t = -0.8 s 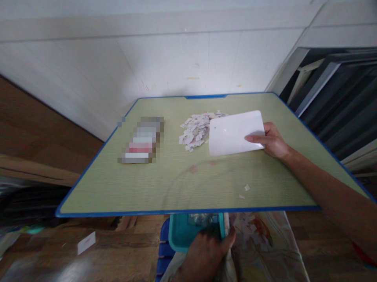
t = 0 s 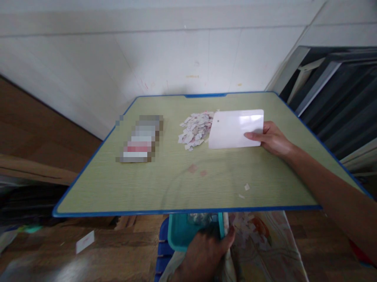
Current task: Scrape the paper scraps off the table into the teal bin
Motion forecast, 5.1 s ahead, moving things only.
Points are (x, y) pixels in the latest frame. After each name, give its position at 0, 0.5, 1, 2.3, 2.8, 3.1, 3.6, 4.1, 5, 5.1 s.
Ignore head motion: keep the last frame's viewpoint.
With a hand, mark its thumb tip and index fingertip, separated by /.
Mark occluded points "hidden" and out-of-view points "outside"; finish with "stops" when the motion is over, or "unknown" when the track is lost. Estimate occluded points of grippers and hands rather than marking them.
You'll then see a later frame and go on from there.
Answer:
white plastic scraper card: (236, 129) (236, 125) (228, 128) (239, 152) (247, 168) (247, 169) (258, 175) (266, 159) (267, 176) (265, 177)
small white paper scraps: (245, 190) (245, 190) (245, 190) (245, 190) (247, 204) (248, 205) (264, 202) (271, 201) hidden hidden
right hand: (248, 137)/(243, 133) (246, 133)/(241, 131) (238, 138)/(235, 135) (255, 154)/(242, 148) (264, 165)/(256, 165) (264, 165)/(257, 166) (273, 167)/(265, 168) (282, 154)/(272, 155) (282, 168)/(273, 168) (279, 168)/(270, 168)

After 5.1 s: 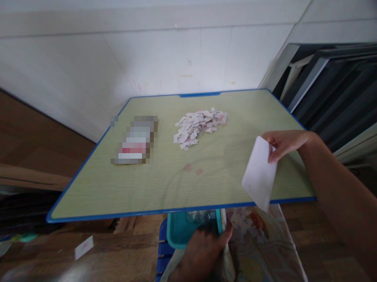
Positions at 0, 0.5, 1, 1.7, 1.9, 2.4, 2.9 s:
white plastic scraper card: (260, 172) (229, 131) (204, 154) (201, 156) (200, 160) hidden hidden
pink paper scraps: (193, 170) (191, 173) (188, 177) (191, 197) (191, 197) hidden hidden
right hand: (273, 163)/(264, 163) (240, 138)/(237, 137) (220, 161)/(214, 161) (218, 167)/(213, 167) (217, 169)/(212, 168) unknown

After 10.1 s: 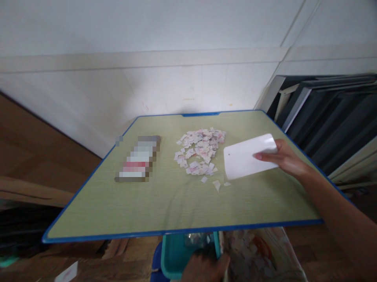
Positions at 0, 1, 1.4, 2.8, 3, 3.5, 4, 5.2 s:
white plastic scraper card: (250, 157) (254, 154) (251, 155) (242, 147) (243, 146) (242, 148) (250, 154) (243, 157)
right hand: (257, 158)/(257, 157) (258, 157)/(256, 151) (257, 159)/(255, 154) (248, 152)/(248, 150) (248, 152)/(247, 150) (248, 153)/(246, 151) (257, 158)/(255, 152) (251, 161)/(247, 157)

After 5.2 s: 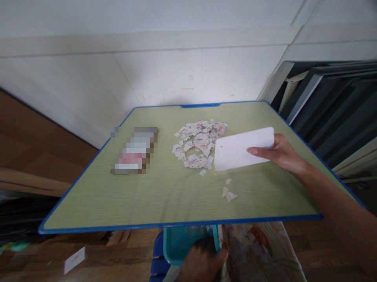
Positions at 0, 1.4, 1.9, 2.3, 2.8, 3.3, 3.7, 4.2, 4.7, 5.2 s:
white plastic scraper card: (244, 150) (239, 148) (243, 148) (245, 144) (242, 145) (239, 145) (240, 146) (237, 146) (240, 144) (240, 145)
right hand: (252, 154)/(248, 150) (247, 153)/(244, 148) (249, 153)/(247, 149) (251, 151)/(248, 145) (251, 152)/(247, 147) (247, 151)/(243, 146) (248, 152)/(246, 148) (244, 153)/(241, 148) (247, 151)/(244, 145) (246, 150)/(243, 144)

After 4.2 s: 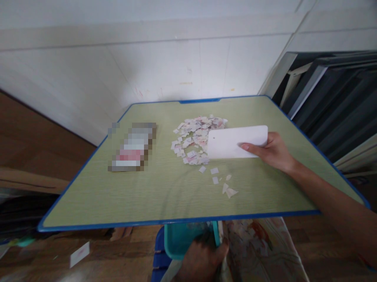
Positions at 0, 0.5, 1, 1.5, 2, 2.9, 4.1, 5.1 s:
white plastic scraper card: (237, 142) (240, 139) (241, 140) (248, 135) (248, 136) (251, 135) (247, 144) (246, 143)
right hand: (245, 149)/(241, 144) (247, 146)/(245, 141) (247, 146)/(243, 140) (252, 141)/(254, 140) (252, 141)/(255, 141) (255, 140)/(255, 134) (254, 150)/(252, 145) (251, 149)/(250, 142)

